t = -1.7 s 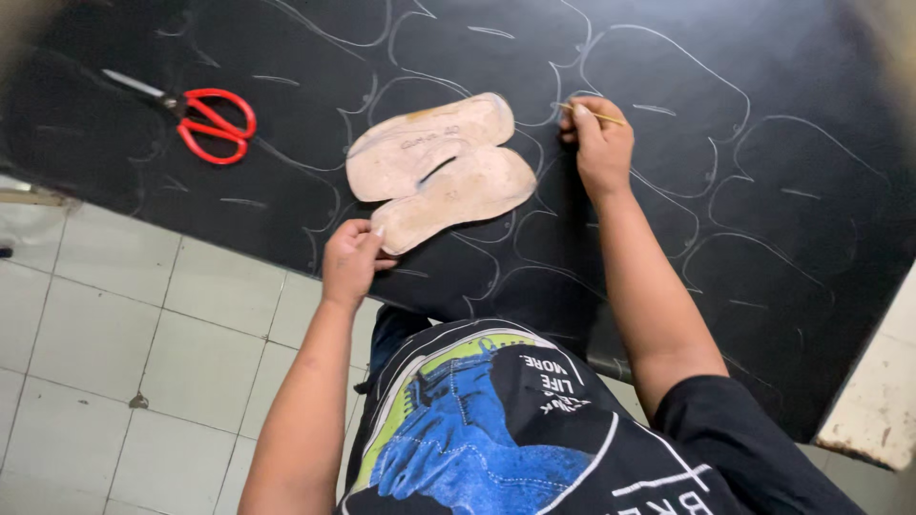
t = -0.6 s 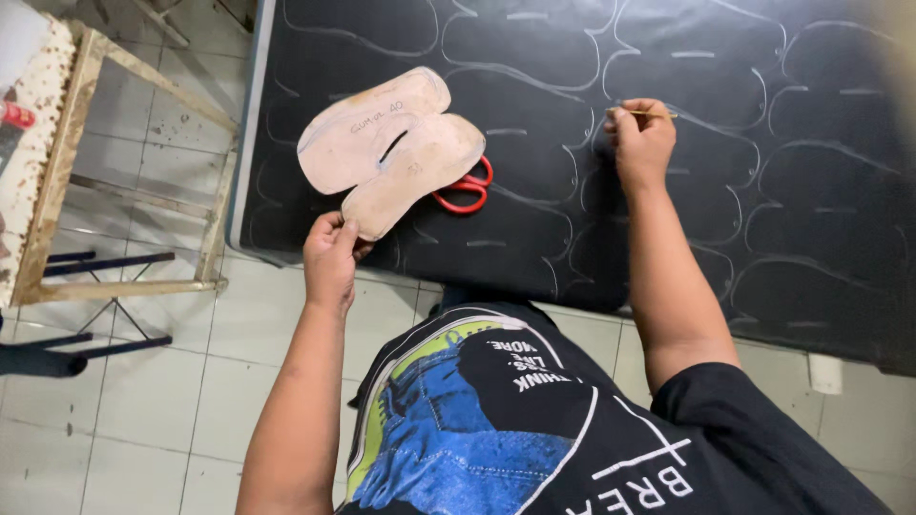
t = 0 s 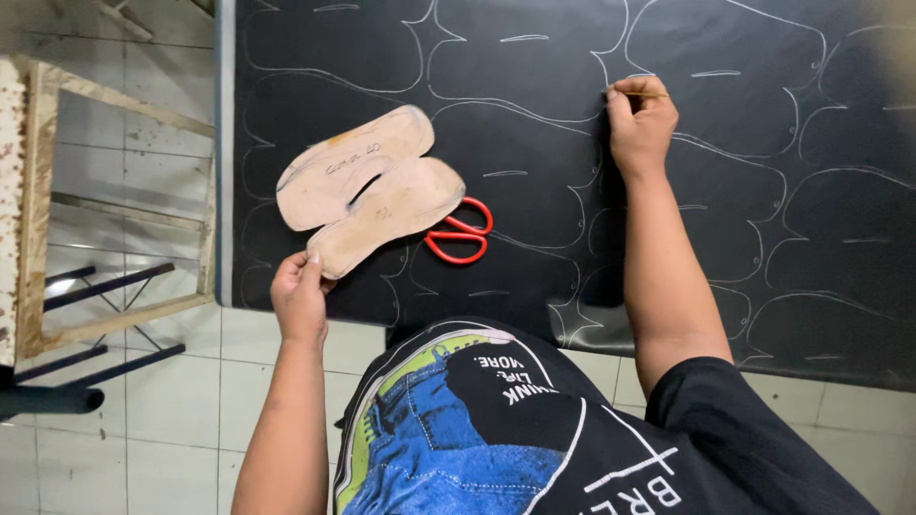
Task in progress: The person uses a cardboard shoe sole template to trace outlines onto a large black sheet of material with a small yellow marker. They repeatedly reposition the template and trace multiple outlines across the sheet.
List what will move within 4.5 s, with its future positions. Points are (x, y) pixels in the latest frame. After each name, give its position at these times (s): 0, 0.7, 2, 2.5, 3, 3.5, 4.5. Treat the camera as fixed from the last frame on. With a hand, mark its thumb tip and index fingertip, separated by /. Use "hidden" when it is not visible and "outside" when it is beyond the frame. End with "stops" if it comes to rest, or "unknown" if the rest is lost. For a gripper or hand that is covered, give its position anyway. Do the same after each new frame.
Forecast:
cardboard shoe sole template: (368, 190) (367, 203) (372, 199) (370, 194) (364, 189) (303, 153) (296, 174)
small yellow marker: (637, 94) (661, 40) outside (450, 45) (443, 37) (473, 201) (493, 258)
left hand: (313, 255)/(319, 252) (309, 262)/(314, 263) (310, 258)/(319, 256) (308, 252)/(317, 252) (301, 247)/(310, 244) (279, 242)/(284, 234) (267, 275)/(230, 259)
right hand: (613, 86)/(619, 86) (636, 30)/(641, 27) outside (432, 54)/(437, 46) (428, 44)/(427, 37) (465, 200)/(461, 187) (464, 279)/(487, 242)

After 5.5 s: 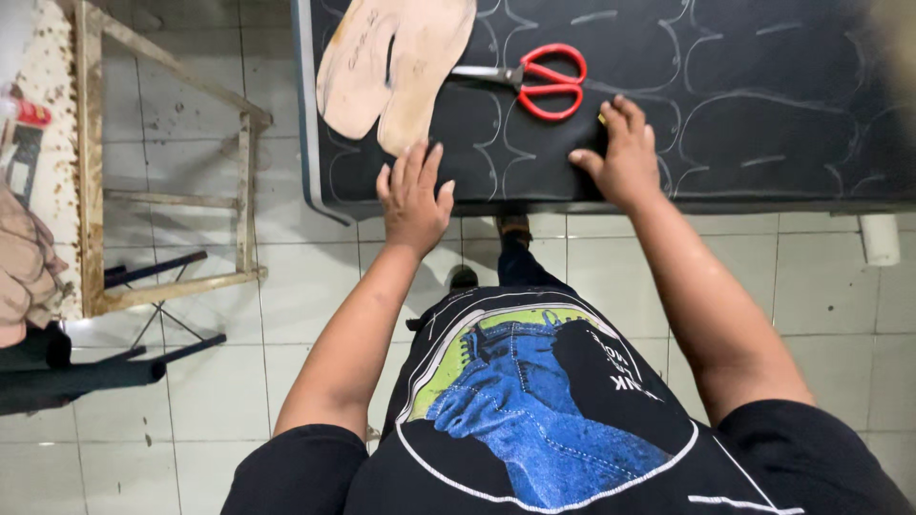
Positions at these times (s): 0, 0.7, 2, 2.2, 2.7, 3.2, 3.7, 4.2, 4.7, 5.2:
cardboard shoe sole template: (392, 60) (392, 60) (384, 60) (407, 76) stops
small yellow marker: (603, 119) (581, 135) outside (788, 30) (859, 194) (794, 193) (730, 192) (729, 189) hidden hidden
red-handled scissors: (524, 79) (524, 79) outside outside stops
large black sheet of material: (608, 100) (608, 100) (608, 100) (608, 100) (616, 63) (611, 106) (590, 122) (585, 136) (611, 136) (661, 163)
left hand: (448, 186)/(435, 148) (454, 118)/(425, 52) (406, 144)/(379, 109) (369, 159)/(315, 147) (327, 135)/(297, 142) (356, 135)/(305, 114) (564, 207)/(552, 216) (526, 201)/(491, 197) (548, 252)/(560, 228) (553, 280)/(573, 267)
right hand: (575, 157)/(607, 104) (565, 163)/(593, 109) outside (761, 18)/(787, 1) (865, 159)/(860, 195) (778, 167)/(752, 203) (713, 171)/(697, 202) (712, 170)/(695, 201) (697, 190)/(679, 218) (715, 258)/(703, 299)

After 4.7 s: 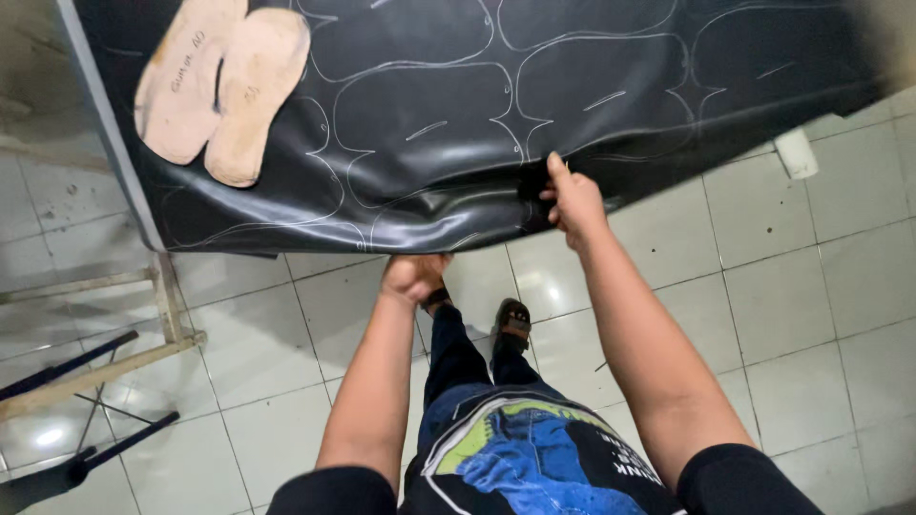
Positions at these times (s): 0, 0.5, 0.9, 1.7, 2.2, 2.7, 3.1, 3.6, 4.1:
small yellow marker: hidden hidden hidden hidden hidden (775, 108) outside hidden hidden
large black sheet of material: (458, 114) (516, 157) (526, 142) (501, 209) (522, 203) (526, 78) outside outside outside
left hand: (433, 248)/(443, 220) (427, 276)/(444, 258) (419, 277)/(431, 266) (405, 282)/(406, 274) (382, 288)/(384, 281) (375, 258)/(383, 246) (385, 200)/(393, 172) (497, 199)/(494, 178) (523, 198)/(525, 206)
right hand: (552, 149)/(549, 182) (581, 214)/(585, 259) (660, 184)/(621, 192) (588, 219)/(592, 231) (640, 172)/(629, 191) (775, 77)/(745, 102) outside outside outside

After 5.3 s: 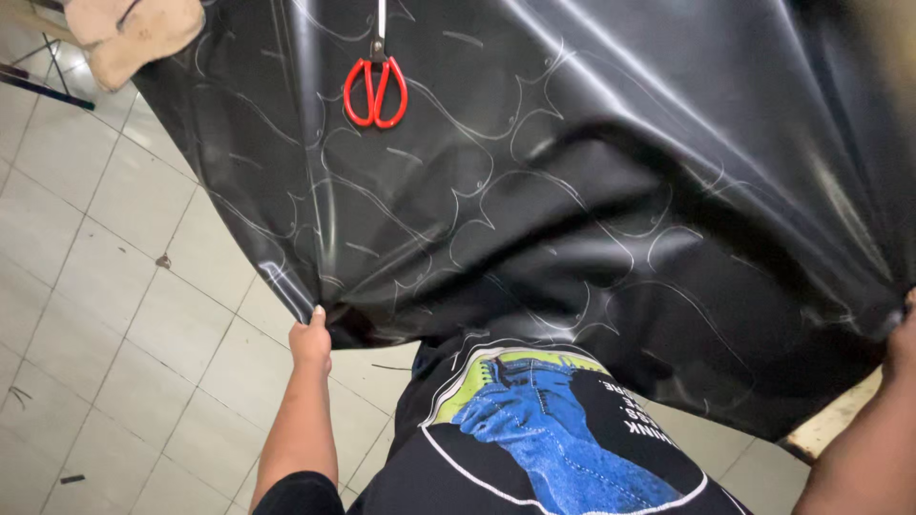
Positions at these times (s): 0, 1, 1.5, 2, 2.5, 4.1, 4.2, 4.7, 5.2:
cardboard shoe sole template: (132, 29) (132, 29) (152, 33) outside outside stops
small yellow marker: hidden hidden (215, 11) (516, 151) (853, 308) hidden hidden outside outside
large black sheet of material: (530, 186) (518, 149) (460, 140) (499, 127) (525, 105) (566, 16) stops
left hand: (320, 304)/(322, 310) (308, 337)/(313, 347) (318, 369)/(316, 382) (337, 323)/(351, 329) (343, 234)/(333, 225) (428, 24)/outside (421, 22)/outside (405, 35)/outside (397, 45)/outside
right hand: (911, 268)/(884, 267) (676, 78)/(683, 66) (186, 16)/(229, 17) outside (827, 276)/(872, 296) (720, 151)/(728, 133) (686, 102)/(694, 78) outside outside

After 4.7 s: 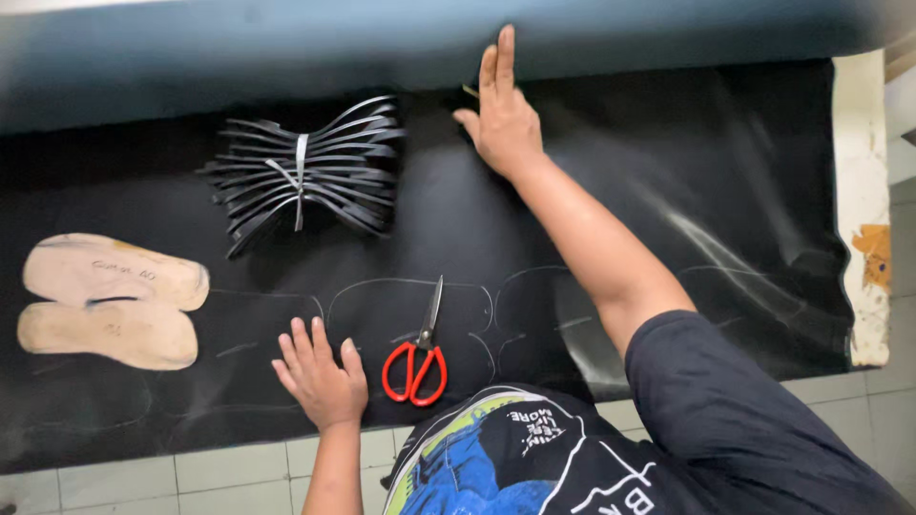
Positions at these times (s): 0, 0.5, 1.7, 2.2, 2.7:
small yellow marker: (471, 92) (336, 52) (343, 35) (564, 164) (601, 271)
tied bundle of black cut pieces: (305, 175) (305, 175) (304, 79) outside outside
left hand: (349, 344)/(315, 320) (347, 354)/(313, 331) (336, 98)/(340, 88) (337, 132)/(329, 113) (519, 317)/(524, 282)
right hand: (455, 116)/(492, 35) (333, 83)/(349, 41) (353, 40)/(358, 17) (543, 162)/(548, 154) (595, 276)/(612, 252)

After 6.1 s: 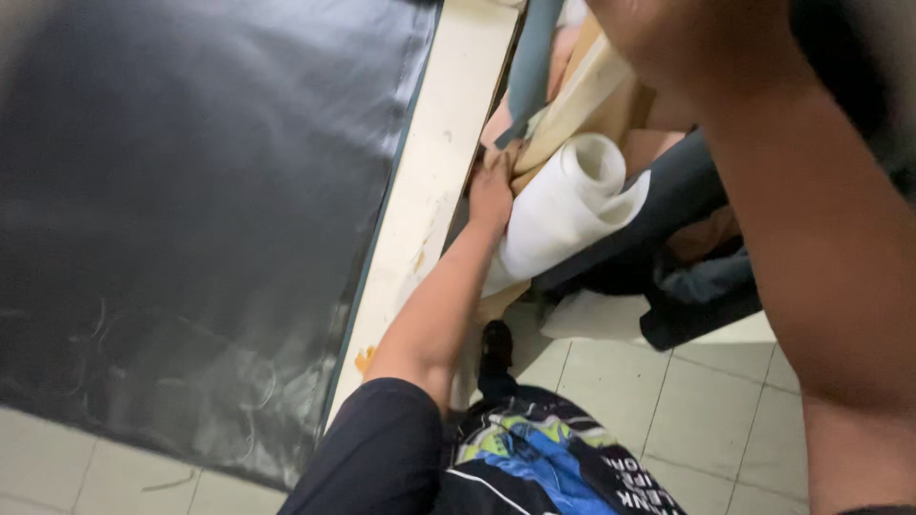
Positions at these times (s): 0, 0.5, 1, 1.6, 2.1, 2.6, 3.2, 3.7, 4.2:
small yellow marker: hidden hidden hidden hidden (206, 271) outside outside hidden hidden
large black sheet of material: (186, 229) (186, 229) (186, 229) (186, 229) (186, 229) (186, 229) (186, 229) outside outside
left hand: (511, 140)/(503, 142) (505, 128)/(502, 127) (338, 399)/(332, 371) outside/(139, 511) outside/(56, 497) outside outside outside outside

